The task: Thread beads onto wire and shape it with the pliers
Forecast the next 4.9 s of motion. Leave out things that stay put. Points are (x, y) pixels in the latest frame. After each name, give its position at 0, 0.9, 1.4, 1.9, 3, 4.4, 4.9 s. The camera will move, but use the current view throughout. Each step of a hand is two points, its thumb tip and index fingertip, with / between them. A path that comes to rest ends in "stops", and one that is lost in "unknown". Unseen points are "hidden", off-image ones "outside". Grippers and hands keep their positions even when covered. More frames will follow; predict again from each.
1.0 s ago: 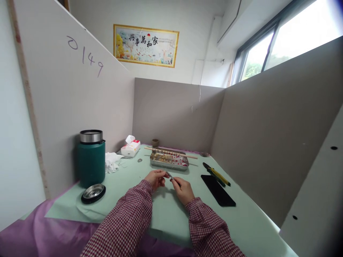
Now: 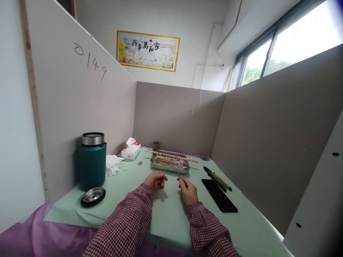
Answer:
left hand: (165, 174)/(164, 177) (170, 180)/(169, 184) (170, 181)/(169, 184) (169, 182)/(168, 186) stops

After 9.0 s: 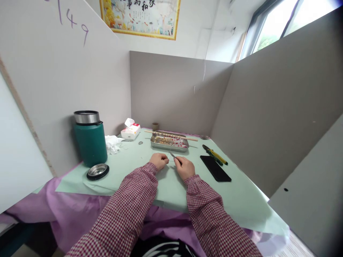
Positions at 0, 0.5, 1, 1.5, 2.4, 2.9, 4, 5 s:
black-handled pliers: (176, 158) (176, 158) (175, 158) (175, 159) (174, 159) (172, 163) (174, 169) (173, 168)
thin wire with bead: (170, 160) (170, 161) (170, 161) hidden hidden hidden (172, 157) (178, 159)
left hand: (168, 161)/(169, 163) (167, 160)/(167, 162) (167, 160)/(166, 161) (166, 160)/(165, 161) (165, 159)/(164, 161) (159, 150)/(160, 153) (175, 158)/(174, 163) (168, 166)/(169, 165)

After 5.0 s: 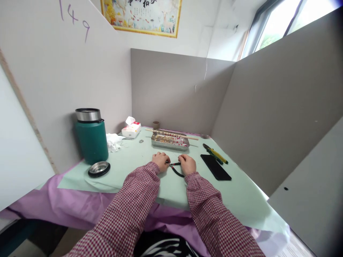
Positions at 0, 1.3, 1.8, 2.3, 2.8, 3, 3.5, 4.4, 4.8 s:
black-handled pliers: (174, 166) (168, 156) (158, 149) (164, 153) (169, 154) (170, 156) (171, 157) (169, 155) (167, 154)
left hand: (169, 165)/(170, 163) (174, 155)/(175, 156) (154, 145)/(154, 147) (171, 158)/(170, 152) (170, 161)/(171, 151) (172, 162)/(173, 153) (172, 163)/(174, 155) (171, 159)/(173, 156) (170, 158)/(171, 155)

